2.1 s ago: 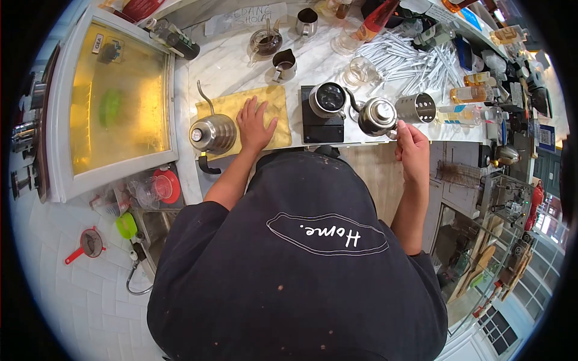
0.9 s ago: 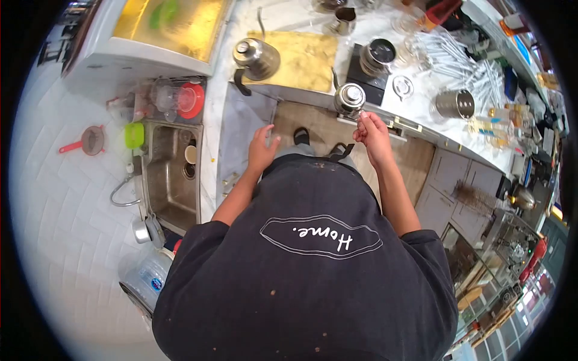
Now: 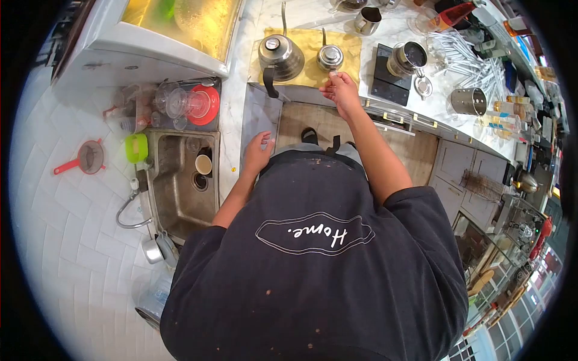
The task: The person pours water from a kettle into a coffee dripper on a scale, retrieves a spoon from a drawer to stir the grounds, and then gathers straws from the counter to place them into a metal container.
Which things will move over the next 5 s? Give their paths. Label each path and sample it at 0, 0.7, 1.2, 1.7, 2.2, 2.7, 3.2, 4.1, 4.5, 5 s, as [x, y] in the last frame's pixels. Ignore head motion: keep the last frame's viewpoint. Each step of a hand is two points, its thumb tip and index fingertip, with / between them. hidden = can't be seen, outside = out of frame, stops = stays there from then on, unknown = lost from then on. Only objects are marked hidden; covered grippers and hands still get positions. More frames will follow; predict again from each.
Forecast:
white cutlery drawer: [390, 122] [390, 122] [390, 122] [397, 123] [401, 122] [400, 125] [400, 140] [406, 138] stops
long metal bar spoon: hidden hidden hidden hidden hidden hidden hidden hidden [406, 138] [422, 155]
left hand: [273, 138]/[269, 130] [322, 144]/[318, 137] [361, 175]/[358, 169] [355, 172]/[353, 168] [360, 178]/[357, 172] [361, 177]/[358, 171] [360, 152]/[355, 145] [368, 150]/[364, 138] [367, 150]/[362, 139] [363, 150]/[348, 143]
right hand: [331, 70]/[331, 74] [410, 138]/[402, 138] [425, 124]/[413, 123] [426, 121]/[413, 116] [428, 123]/[415, 118] [426, 133]/[408, 124] [422, 158]/[405, 149] [411, 137]/[412, 135] [408, 141]/[410, 141] [425, 159]/[426, 160]

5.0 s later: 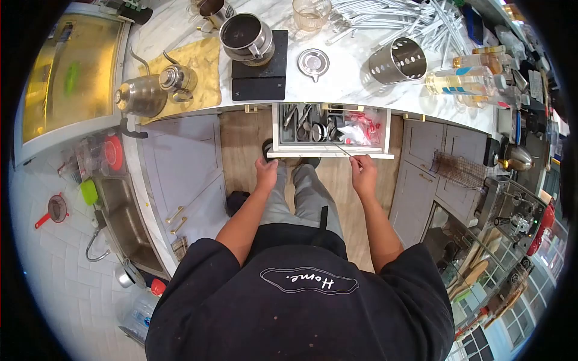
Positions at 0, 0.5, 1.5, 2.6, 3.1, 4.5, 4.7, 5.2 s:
white cutlery drawer: [331, 130] [333, 128] [346, 114] hidden hidden hidden hidden hidden
long metal bar spoon: [346, 152] [369, 150] [386, 144] [233, 23] [220, 30] outside outside outside
left hand: [275, 157]/[262, 152] [291, 145]/[294, 145] [279, 127]/[271, 116] [216, 69]/[218, 56] [223, 65]/[224, 50] [214, 86]/[216, 68] stops
right hand: [351, 156]/[353, 157] [385, 157]/[384, 158] [418, 157]/[411, 156] [269, 26]/[273, 26] [246, 33]/[247, 34] outside outside outside

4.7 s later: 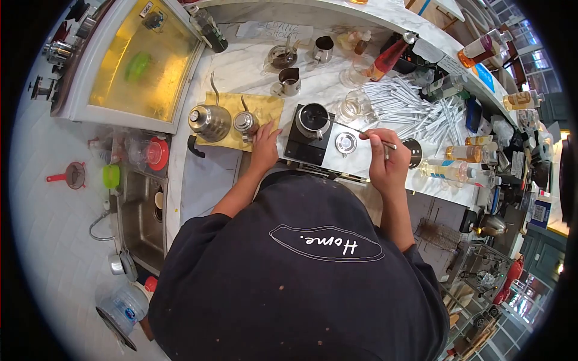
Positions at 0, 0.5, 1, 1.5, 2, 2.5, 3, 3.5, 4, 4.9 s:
long metal bar spoon: [354, 129] [356, 124] [360, 125] [365, 126] [364, 127] [359, 122] [357, 120] [359, 119] [355, 123] [360, 131]
right hand: [370, 132]/[369, 132] [371, 127]/[370, 128] [372, 129]/[371, 130] [378, 128]/[377, 129] [378, 128]/[377, 128] [373, 123]/[372, 123] [372, 122]/[373, 122] [375, 120]/[374, 121] [370, 125]/[371, 126] [370, 133]/[373, 132]

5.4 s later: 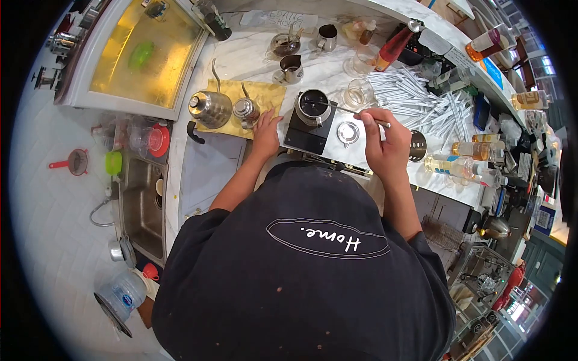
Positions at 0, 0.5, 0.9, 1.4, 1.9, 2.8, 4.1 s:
long metal bar spoon: [350, 111] [351, 102] [355, 102] [347, 108] [345, 104] [312, 113] [307, 114]
left hand: [273, 127]/[280, 114] [273, 128]/[280, 115] [273, 127]/[280, 114] [278, 117]/[282, 106] [281, 99]/[286, 90] [276, 98]/[285, 91] [287, 94]/[279, 92]
right hand: [362, 114]/[365, 113] [366, 106]/[367, 105] [368, 105]/[369, 103] [359, 110]/[361, 109] [356, 112]/[359, 110] [320, 127]/[320, 125] [314, 131]/[314, 130]

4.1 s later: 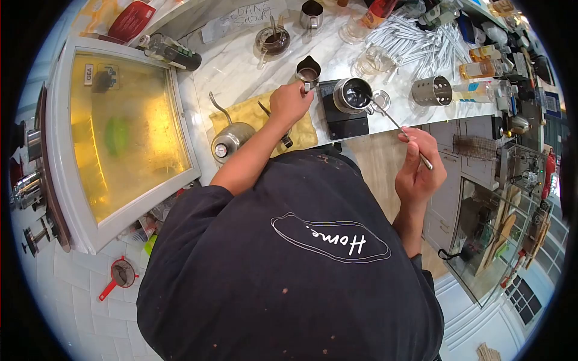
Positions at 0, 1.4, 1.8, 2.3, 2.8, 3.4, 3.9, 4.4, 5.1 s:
long metal bar spoon: [392, 121] [400, 115] [401, 115] [398, 122] [397, 113] [402, 120] [396, 116] [399, 109] [401, 115]
left hand: [312, 92]/[302, 93] [312, 116]/[305, 105] [314, 121]/[308, 110] [315, 122]/[309, 111] [318, 122]/[312, 110] [320, 124]/[316, 110] [319, 126]/[315, 113] unknown
right hand: [409, 137]/[409, 136] [418, 127]/[416, 124] [419, 125]/[416, 123] [419, 130]/[415, 126] [415, 125]/[413, 123] [417, 127]/[416, 126] [417, 126]/[414, 124] [418, 120]/[415, 116] [425, 122]/[419, 120]

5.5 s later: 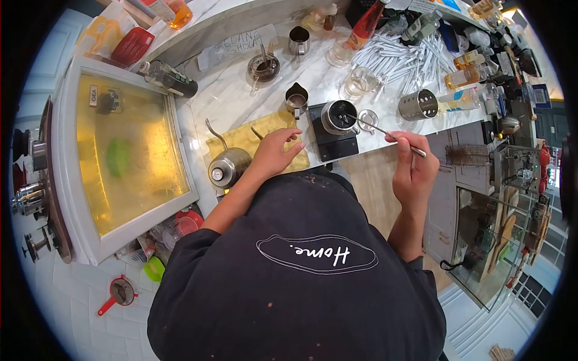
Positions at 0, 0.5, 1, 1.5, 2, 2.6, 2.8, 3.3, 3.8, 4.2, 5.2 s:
long metal bar spoon: [380, 131] [378, 127] [384, 131] [383, 130] [385, 138] [385, 120] [388, 118] [387, 133] [380, 119] [386, 124] [380, 111]
right hand: [402, 135]/[397, 133] [399, 133]/[395, 132] [404, 135]/[400, 133] [402, 137]/[398, 135] [404, 144]/[404, 144] [413, 116]/[404, 110] [412, 120]/[405, 113] [402, 138]/[403, 133] [393, 122]/[393, 114] [399, 130]/[404, 125] [395, 111]/[406, 106]

